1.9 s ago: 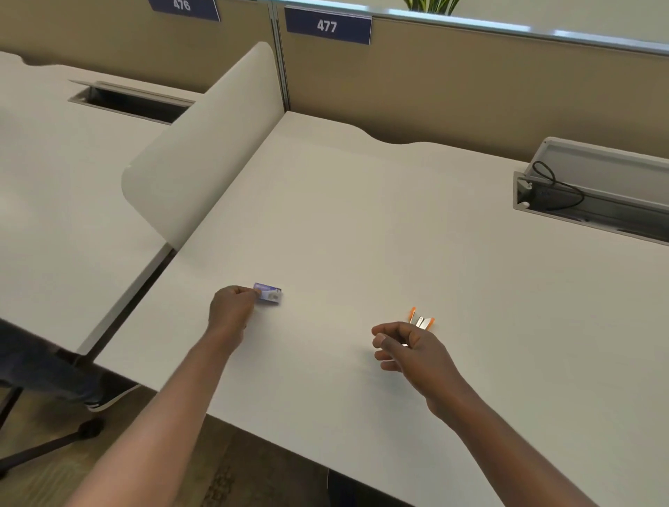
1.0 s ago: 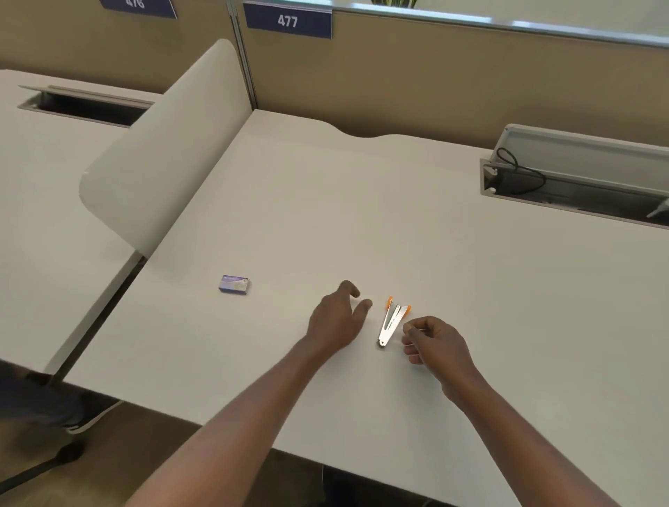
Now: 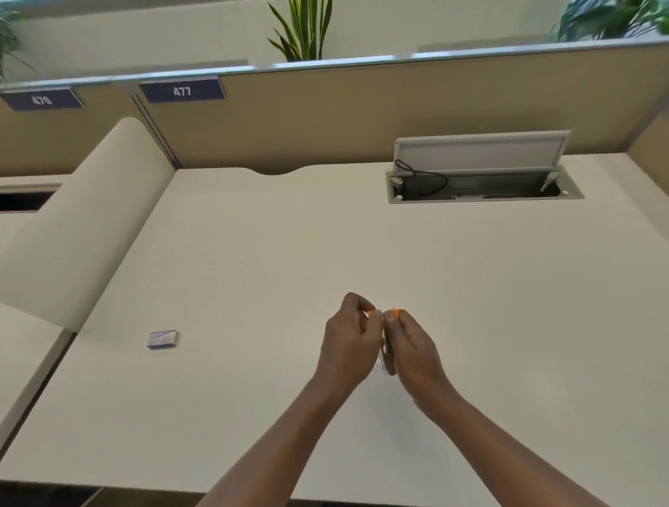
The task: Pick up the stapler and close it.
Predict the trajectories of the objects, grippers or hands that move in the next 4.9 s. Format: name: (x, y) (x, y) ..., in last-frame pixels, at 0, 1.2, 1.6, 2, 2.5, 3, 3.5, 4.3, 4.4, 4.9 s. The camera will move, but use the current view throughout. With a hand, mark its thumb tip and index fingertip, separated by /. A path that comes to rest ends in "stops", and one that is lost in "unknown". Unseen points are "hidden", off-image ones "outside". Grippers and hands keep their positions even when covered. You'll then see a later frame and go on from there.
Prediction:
orange and silver stapler: (385, 337) (666, 325) outside outside (668, 361) outside (666, 350) outside outside outside
left hand: (375, 311)/(374, 314) (450, 318)/(457, 309) (442, 289)/(471, 284) (493, 269)/(497, 295) (511, 279)/(505, 303) (513, 307)/(499, 318) (519, 324)/(503, 312) (523, 319)/(540, 322) (510, 315)/(539, 322) (473, 288)/(486, 285)
right hand: (389, 312)/(383, 337) (545, 301)/(504, 302) (542, 345)/(491, 346) (516, 319)/(484, 328) (519, 315)/(493, 323) (512, 317)/(487, 319) (514, 307)/(492, 312) (516, 296)/(499, 308) (517, 306)/(497, 311) (518, 319)/(478, 308)

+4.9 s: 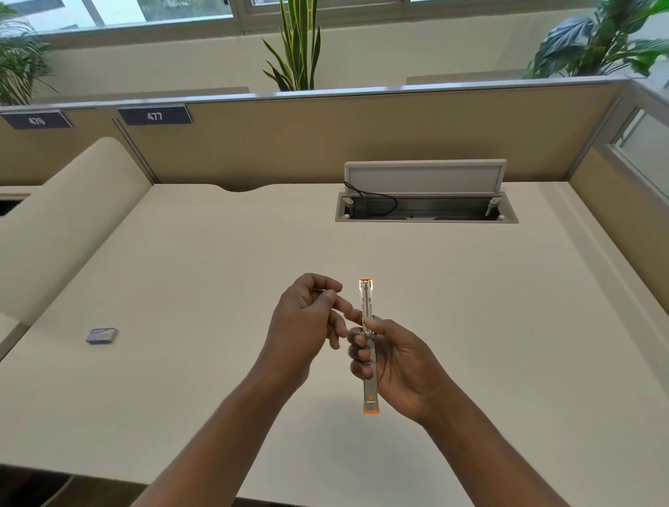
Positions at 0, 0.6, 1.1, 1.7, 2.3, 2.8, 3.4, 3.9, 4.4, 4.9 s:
orange and silver stapler: (369, 345) (372, 348) (371, 349) (373, 353) (371, 355) (371, 364) (369, 372) (366, 371) (362, 374) (363, 376)
left hand: (325, 294)/(337, 292) (328, 300)/(345, 288) (352, 297)/(359, 284) (355, 306)/(364, 306) (361, 313)/(370, 310) (341, 337)/(358, 336) (338, 329)/(345, 319) (360, 337)/(358, 297) (346, 325)/(347, 286) (347, 326)/(351, 303)
right hand: (359, 324)/(338, 313) (361, 328)/(346, 319) (361, 329)/(344, 322) (361, 334)/(346, 327) (360, 335)/(353, 336) (362, 339)/(355, 343) (356, 350)/(346, 355) (356, 342)/(347, 353) (355, 341)/(337, 357) (355, 344)/(328, 352)

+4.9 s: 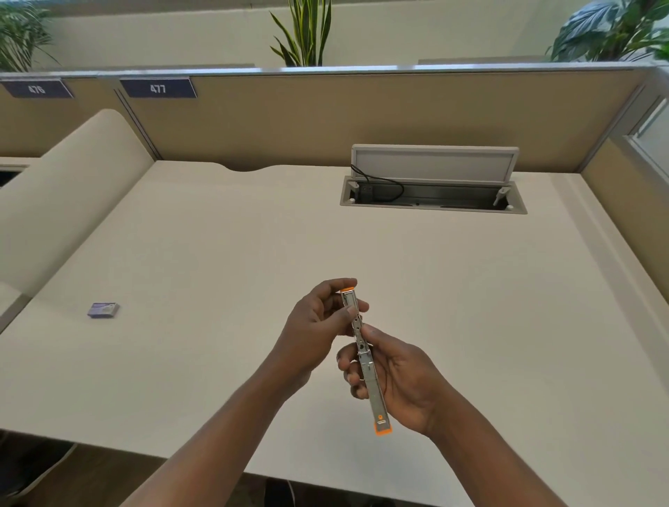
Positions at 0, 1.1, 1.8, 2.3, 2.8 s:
orange and silver stapler: (365, 359) (342, 335) (298, 331) (331, 329) (345, 332)
left hand: (350, 309)/(355, 286) (343, 336)/(340, 309) (299, 320)/(302, 296) (296, 324)/(291, 292) (295, 346)/(287, 311)
right hand: (358, 326)/(331, 334) (353, 322)/(317, 335) (312, 324)/(287, 327) (324, 342)/(335, 341) (337, 345)/(354, 341)

